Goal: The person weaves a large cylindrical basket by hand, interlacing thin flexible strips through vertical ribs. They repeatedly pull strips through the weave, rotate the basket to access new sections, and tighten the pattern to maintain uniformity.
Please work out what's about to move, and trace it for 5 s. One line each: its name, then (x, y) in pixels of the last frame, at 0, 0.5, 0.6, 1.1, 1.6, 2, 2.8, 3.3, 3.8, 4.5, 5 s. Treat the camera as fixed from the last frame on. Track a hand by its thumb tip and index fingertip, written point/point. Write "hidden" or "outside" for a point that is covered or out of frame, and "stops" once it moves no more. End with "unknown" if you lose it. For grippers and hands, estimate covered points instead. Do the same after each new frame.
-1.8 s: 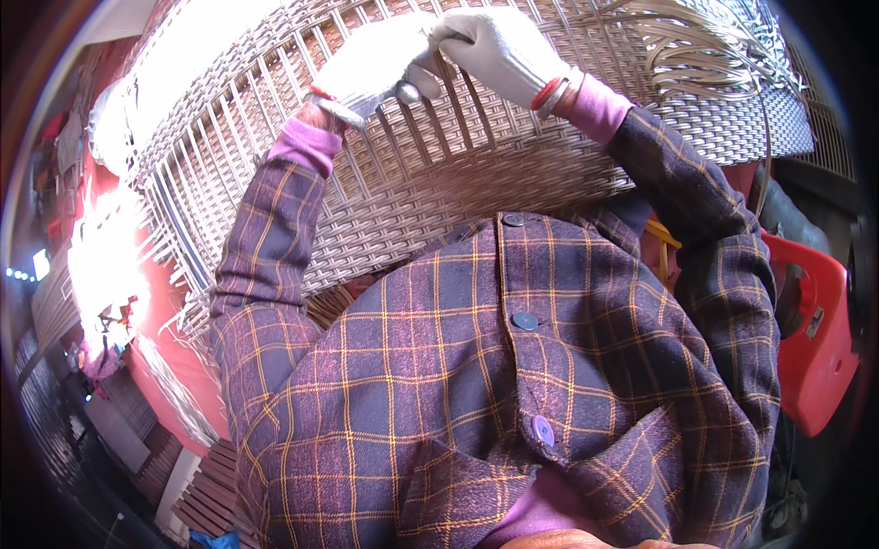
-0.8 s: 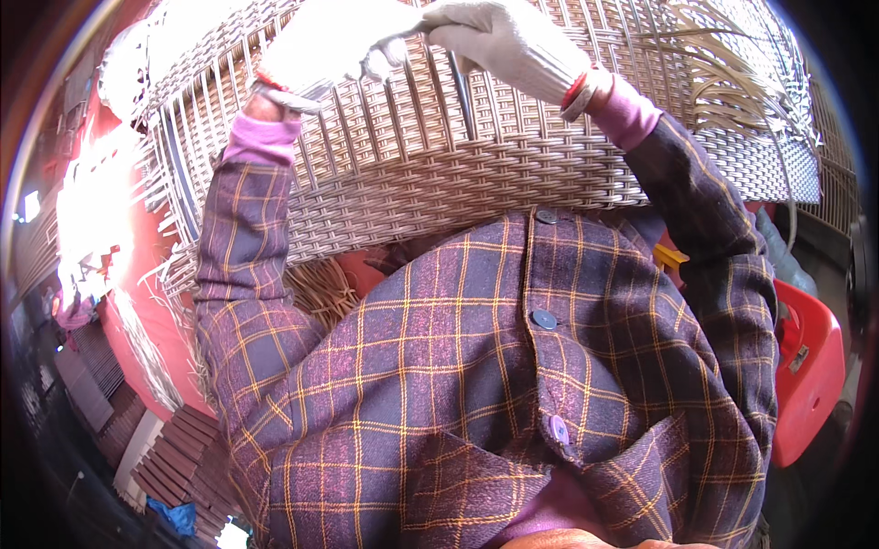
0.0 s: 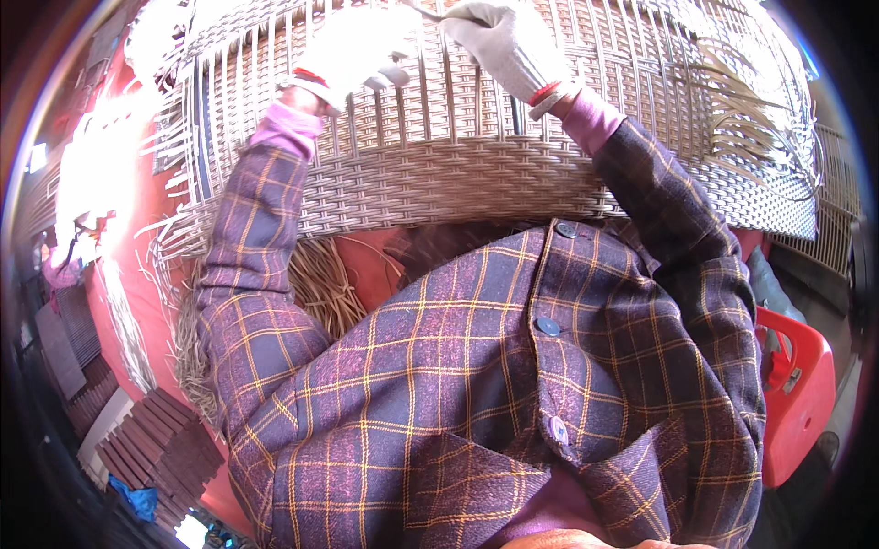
thin beige weaving strip: (429, 15) (394, 30) (384, 36) (401, 36) (348, 19) (360, 62) (340, 39) (282, 69) (297, 82) (254, 86) (226, 69)
thin beige weaving strip: (429, 15) (405, 25) (395, 32) (418, 30) (376, 7) (389, 51) (379, 29) (327, 54) (339, 71) (294, 74) (260, 57)
left hand: (410, 23)/(424, 31) (398, 23)/(389, 49) (386, 27)/(375, 33) (381, 39)/(388, 37) (327, 47)/(327, 48) (331, 59)/(331, 64) (296, 51)/(314, 41) (262, 73)/(278, 69) (273, 85)/(274, 69) (256, 94)/(258, 98) (220, 116)/(219, 114)
right hand: (452, 24)/(445, 22) (419, 27)/(411, 24) (408, 35)/(405, 32) (402, 43)/(401, 36) (360, 36)/(355, 30) (346, 46)/(336, 39) (344, 43)/(337, 33) (295, 66)/(294, 63) (277, 74)/(281, 64) (247, 86)/(247, 89) (227, 87)/(233, 87)

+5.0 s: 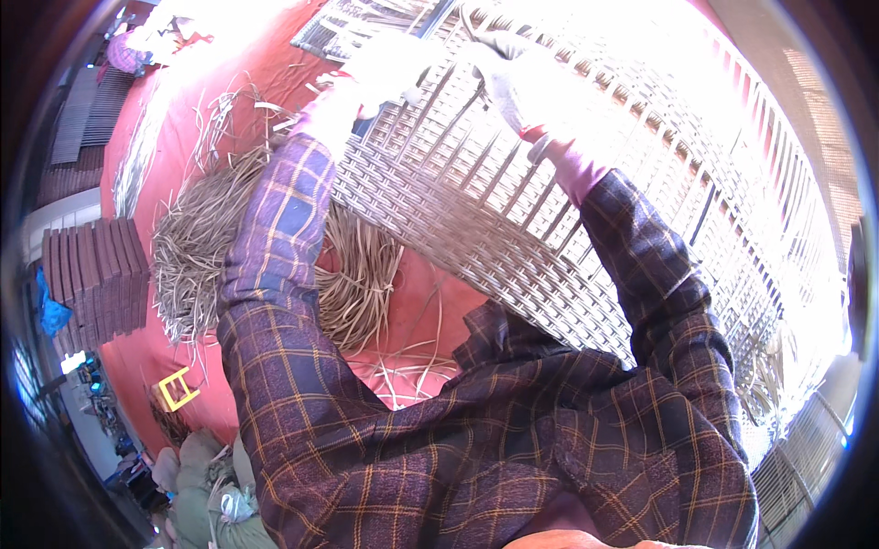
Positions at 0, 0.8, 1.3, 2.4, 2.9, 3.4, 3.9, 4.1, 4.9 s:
thin beige weaving strip: (470, 30) (414, 31) (598, 200) (620, 176) (675, 208) (674, 202) (666, 196) (664, 193) (643, 172)
thin beige weaving strip: (470, 30) (417, 32) (591, 208) (566, 207) stops
left hand: (421, 61)/(419, 57) (381, 64)/(387, 55) (340, 51)/(350, 45) (446, 70)/(437, 55) (594, 143)/(599, 140) (579, 109)/(580, 110) (577, 114)/(585, 116) (584, 113)/(594, 112) (363, 68)/(362, 65)
right hand: (469, 54)/(464, 53) (414, 51)/(417, 51) (375, 86)/(374, 83) (748, 280)/(751, 268) (738, 270)/(744, 255) (743, 260)/(745, 246) (713, 240)/(708, 224) (715, 230)/(712, 211) (677, 243)/(677, 225)

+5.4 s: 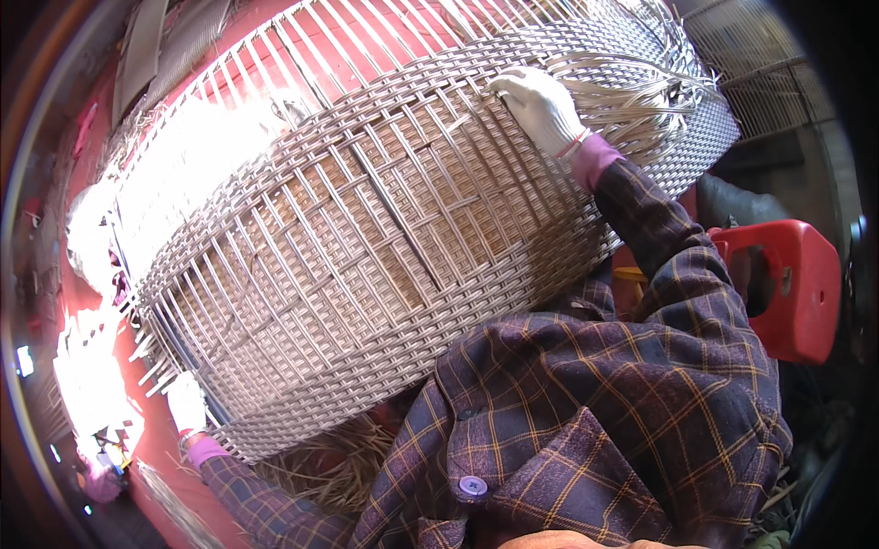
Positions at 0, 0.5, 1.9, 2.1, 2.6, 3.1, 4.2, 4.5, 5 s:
thin beige weaving strip: (364, 177) (357, 181) (319, 215) (317, 215) (298, 206) (285, 206) (293, 201) (300, 202) hidden
left hand: (191, 381)/(193, 373) (189, 379)/(193, 375) (185, 365)/(187, 364) (167, 343)/(167, 343) (160, 308)/(156, 308) (152, 355)/(148, 347) (163, 333)/(165, 332) (161, 317)/(162, 320) (185, 392)/(183, 388)
right hand: (508, 94)/(492, 85) (501, 84)/(485, 76) (543, 69)/(537, 67) (547, 70)/(538, 64) (556, 75)/(550, 64) (558, 76)/(546, 62) (555, 75)/(549, 55) (581, 87)/(571, 66) (548, 76)/(535, 59)

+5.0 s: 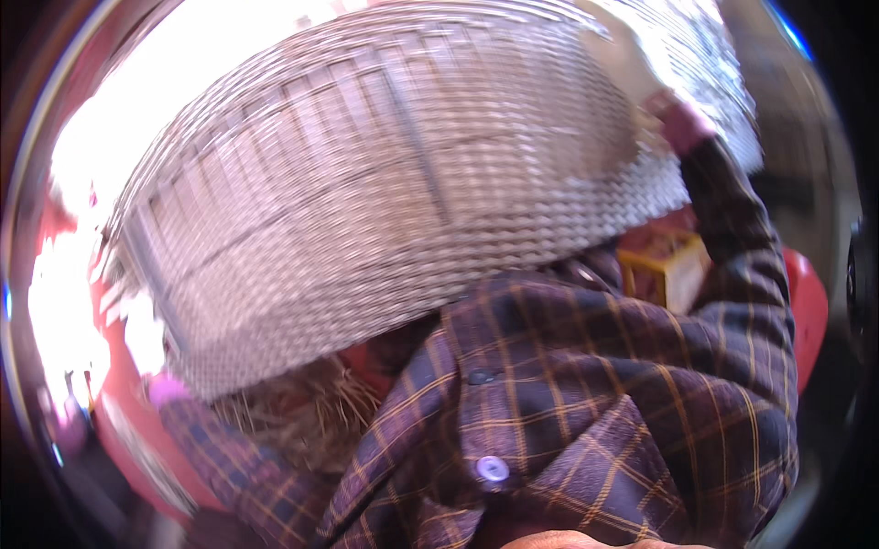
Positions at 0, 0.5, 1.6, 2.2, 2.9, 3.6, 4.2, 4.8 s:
thin beige weaving strip: (371, 169) (394, 155) (410, 145) (381, 183) (389, 174) (416, 237) (436, 210) (320, 223)
left hand: (147, 324)/(146, 320) (139, 320)/(138, 326) (145, 315)/(145, 329) (135, 327)/(135, 344) (340, 217)/(366, 193) (363, 271)/(369, 263) (368, 258)/(357, 271) (162, 314)/(149, 301)
right hand: (590, 34)/(579, 15) (592, 133)/(582, 116) (634, 162)/(631, 146) (557, 165)/(547, 143) (501, 181)/(493, 157) (499, 216)/(492, 206) (572, 189)/(570, 158) (506, 206)/(486, 193)

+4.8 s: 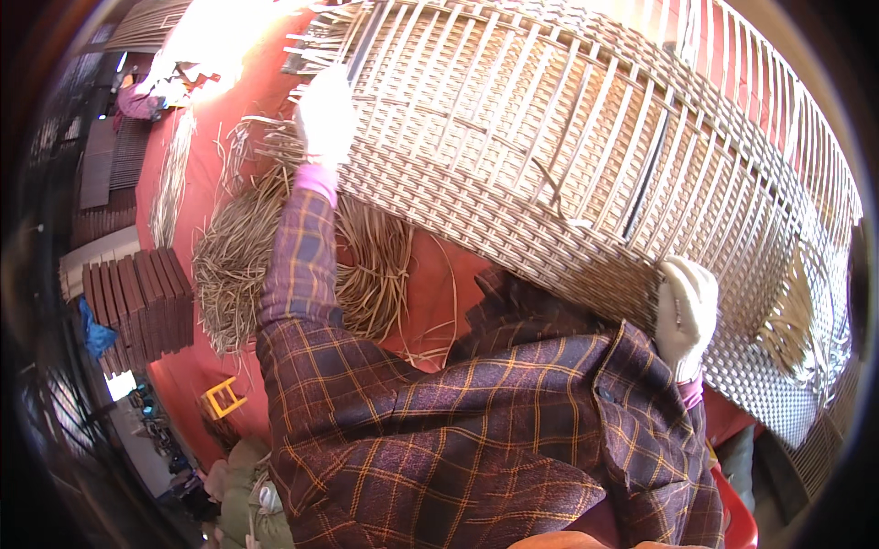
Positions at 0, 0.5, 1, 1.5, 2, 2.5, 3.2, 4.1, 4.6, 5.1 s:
thin beige weaving strip: (529, 162) (498, 149) (532, 183) (530, 190) hidden hidden hidden hidden hidden hidden
pair of long beige weaving strips: hidden hidden hidden hidden hidden hidden hidden (826, 294) (807, 244) (839, 317)
left hand: (349, 88)/(349, 69) (298, 97)/(294, 100) (444, 140)/(454, 122) (495, 217)/(505, 168) (411, 151)/(402, 130) (596, 172)/(605, 151) (757, 253)/(758, 243) (776, 226)/(777, 221) (763, 271)/(772, 266) (759, 310)/(789, 270)
right hand: (670, 285)/(671, 264) (598, 234)/(595, 211) (569, 233)/(572, 191) (565, 236)/(564, 199) (564, 233)/(565, 198) (667, 278)/(673, 270) (741, 329)/(748, 334) (719, 321)/(731, 322) (768, 303)/(775, 288) (797, 280)/(806, 255)

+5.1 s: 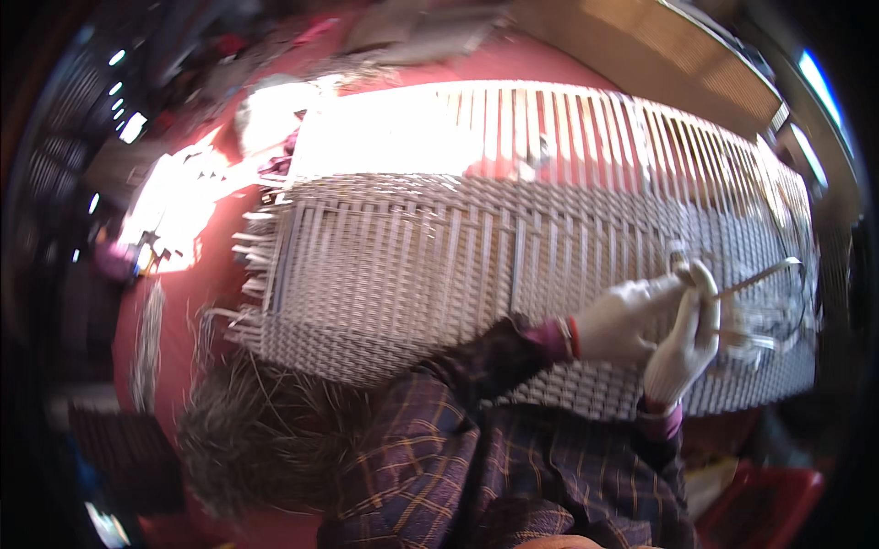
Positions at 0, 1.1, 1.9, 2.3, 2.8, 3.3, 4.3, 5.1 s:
pair of long beige weaving strips: (755, 279) (575, 302) (452, 267) (517, 269) (518, 275) (570, 317) (667, 321) (597, 410)
left hand: (671, 340)/(686, 287) (513, 233)/(535, 239) (391, 229)/(427, 234) (484, 233)/(529, 241) (492, 233)/(529, 240) (470, 247)/(489, 249) (595, 368)/(594, 364) (572, 329)/(579, 316)
right hand: (692, 292)/(693, 264) (484, 325)/(475, 290) (582, 312)/(568, 284) (543, 284)/(533, 264) (538, 312)/(521, 320) (661, 373)/(662, 378) (571, 330)/(563, 319) (586, 354)/(567, 367)

